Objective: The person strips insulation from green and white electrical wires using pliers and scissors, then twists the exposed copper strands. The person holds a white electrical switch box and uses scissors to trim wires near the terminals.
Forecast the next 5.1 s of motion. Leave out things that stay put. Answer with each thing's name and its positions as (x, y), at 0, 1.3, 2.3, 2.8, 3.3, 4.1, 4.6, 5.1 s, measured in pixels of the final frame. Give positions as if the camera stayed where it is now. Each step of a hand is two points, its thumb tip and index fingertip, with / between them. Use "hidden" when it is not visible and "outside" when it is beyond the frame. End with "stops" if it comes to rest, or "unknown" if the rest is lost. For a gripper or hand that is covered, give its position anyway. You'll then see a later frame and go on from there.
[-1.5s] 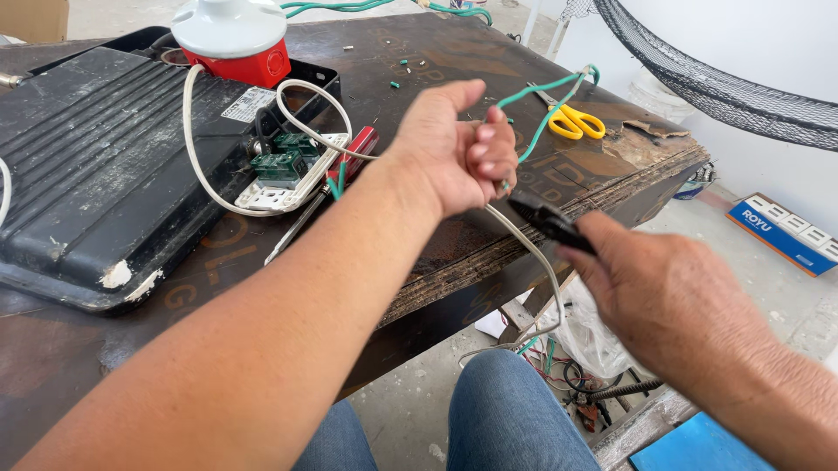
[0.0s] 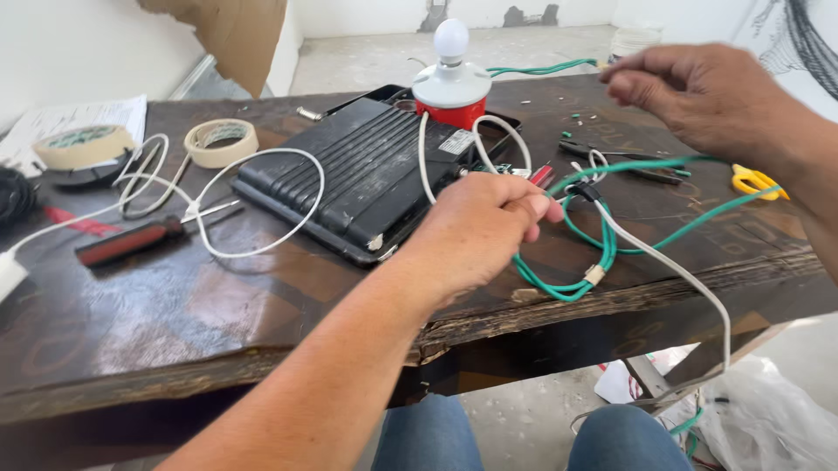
white switch plate with green terminals: (508, 173) (508, 173) (508, 173) (508, 173) (508, 173) (465, 187) (450, 192) (462, 195)
long green wire: (681, 162) (825, 167) (735, 142) (743, 189) (709, 140) (692, 137) (787, 200) (688, 201)
taped bundle of green and white wires: (596, 229) (596, 229) (596, 229) (596, 229) (569, 240) (627, 90) (579, 219) (581, 228)
left hand: (532, 203)/(546, 225) (547, 115)/(542, 142) (397, 112)/(405, 134) (433, 180)/(445, 198) (470, 182)/(468, 200) (509, 163)/(504, 98) (448, 207)/(396, 208) (457, 227)/(404, 205)
right hand: (620, 92)/(614, 82) (595, 109)/(583, 120) (758, 49)/(755, 50) (647, 112)/(666, 105) (530, 185)/(519, 157) outside/(648, 15) (584, 161)/(589, 184) (603, 183)/(595, 191)

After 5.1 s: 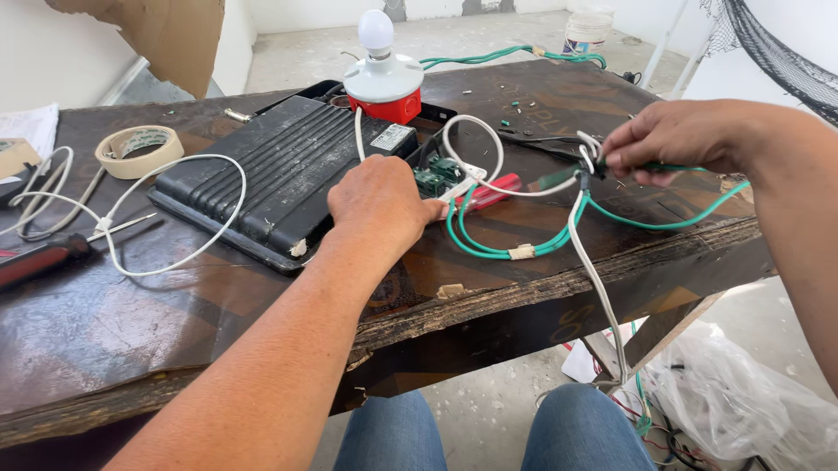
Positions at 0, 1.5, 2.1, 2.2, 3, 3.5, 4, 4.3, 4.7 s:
yellow-handled scissors: (665, 139) (665, 139) (665, 139) (665, 139) (665, 139) (676, 140) (712, 63) (622, 248) (579, 254)
white switch plate with green terminals: (445, 181) (404, 91) (420, 102) (420, 101) (466, 149) (466, 146) (471, 146) stops
long green wire: (694, 170) (595, 219) (624, 220) (620, 220) (629, 149) stops
taped bundle of green and white wires: (579, 207) (465, 194) stops
left hand: (449, 214)/(396, 194) (363, 85)/(409, 64) (359, 64)/(424, 63) (362, 65)/(423, 65) (436, 118)/(476, 111) (436, 128)/(472, 134) (436, 127)/(474, 132) (439, 118)/(479, 117) (438, 119)/(479, 119)
right hand: (606, 157)/(600, 167) (504, 61)/(510, 71) (528, 63)/(543, 79) (524, 70)/(540, 85) (468, 129)/(456, 131) (646, 139)/(683, 122) (655, 57)/(663, 62) (613, 230)/(613, 238) (560, 221)/(556, 255)

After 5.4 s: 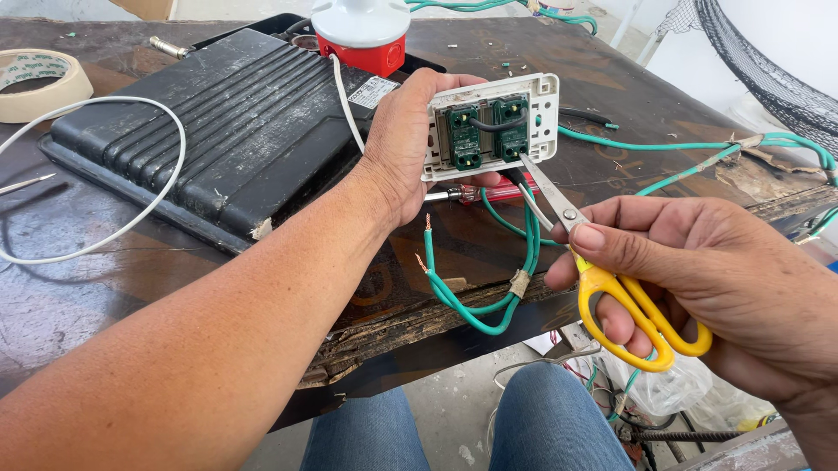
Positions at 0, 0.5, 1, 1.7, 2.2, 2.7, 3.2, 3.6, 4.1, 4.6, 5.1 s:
yellow-handled scissors: (602, 268) (586, 265) (546, 209) (615, 134) (597, 200) (597, 183) (577, 206) (585, 204) (592, 207) (574, 207) (588, 208)
white switch plate with green terminals: (490, 127) (488, 126) (450, 102) stops
left hand: (447, 76)/(493, 88) (444, 70)/(490, 88) (402, 60)/(446, 66) (402, 68)/(437, 78) (408, 61)/(448, 73) (408, 59)/(451, 72) (408, 56)/(453, 68) (408, 55)/(452, 66) (410, 54)/(453, 68) stops
right hand: (590, 224)/(568, 270) (574, 223)/(548, 270) (522, 177)/(522, 208) (593, 160)/(616, 174) (573, 182)/(593, 232) (558, 184)/(585, 222) (548, 185)/(574, 246) (570, 181)/(579, 241) (582, 180)/(573, 230) (558, 181)/(551, 230) (578, 180)/(559, 231)

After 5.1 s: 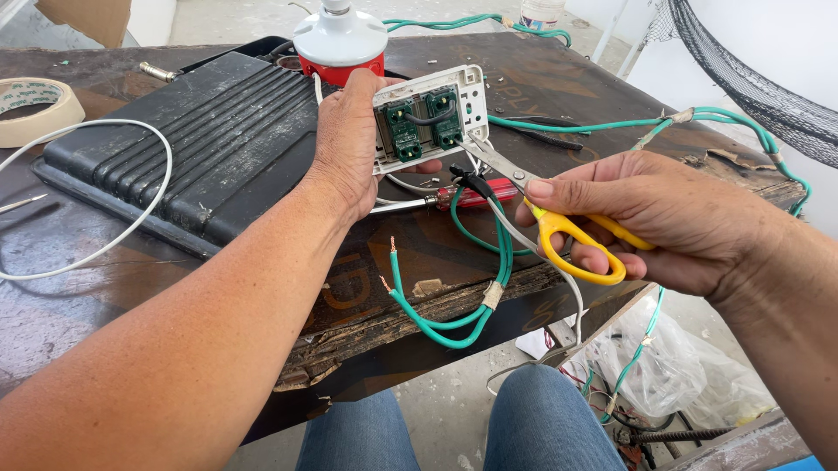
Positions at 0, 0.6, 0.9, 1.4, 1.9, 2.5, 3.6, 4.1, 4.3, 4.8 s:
yellow-handled scissors: (550, 209) (552, 208) (553, 208) (548, 212) (561, 192) (550, 220) (535, 207) (545, 218) (553, 211) (551, 206)
right hand: (540, 184)/(528, 233) (550, 185)/(532, 231) (548, 184)/(529, 232) (530, 188)/(539, 238) (538, 174)/(547, 214) (538, 195)/(540, 237) (512, 186)/(528, 225) (534, 191)/(532, 226) (546, 183)/(533, 221) (544, 176)/(528, 217)

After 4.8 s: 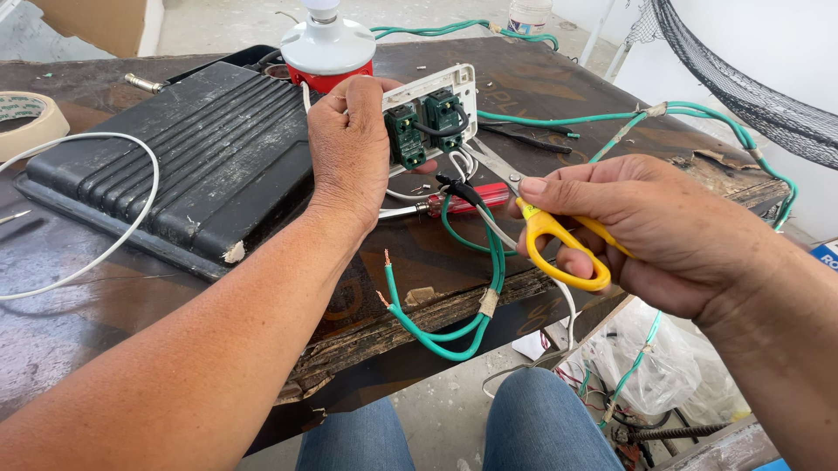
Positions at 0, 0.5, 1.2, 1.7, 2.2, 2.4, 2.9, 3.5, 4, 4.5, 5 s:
yellow-handled scissors: (540, 209) (534, 208) (505, 212) (509, 211) (551, 195) (573, 196) (598, 83) (556, 176) (543, 189) (547, 190) (521, 195)
white switch plate with green terminals: (428, 120) (430, 121) (417, 138) (414, 137) (418, 138) (417, 136) (410, 129) (419, 126) stops
left hand: (372, 75)/(410, 95) (375, 78)/(410, 99) (372, 99)/(400, 119) (364, 102)/(393, 118) (362, 101)/(388, 112) (362, 99)/(390, 111) (356, 103)/(399, 110) (361, 86)/(399, 105) (364, 84)/(399, 100) (367, 77)/(407, 106) (361, 89)/(395, 111)
right hand: (532, 180)/(517, 221) (521, 177)/(509, 211) (495, 187)/(494, 212) (485, 189)/(495, 215) (524, 187)/(534, 213) (550, 187)/(555, 209) (574, 47)/(580, 83) (534, 158)/(551, 190) (518, 163)/(510, 205) (528, 160)/(529, 195) (508, 168)/(503, 193)

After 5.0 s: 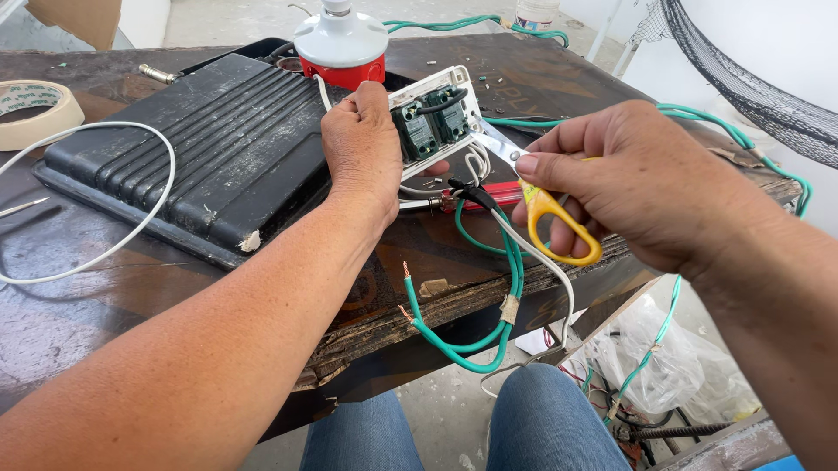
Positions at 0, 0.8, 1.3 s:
white switch plate with green terminals: (433, 122) (435, 119) (441, 104)
left hand: (376, 82)/(408, 104) (379, 81)/(413, 103) (379, 64)/(412, 93)
right hand: (525, 163)/(518, 188) (543, 161)/(542, 199) (534, 150)/(528, 184)

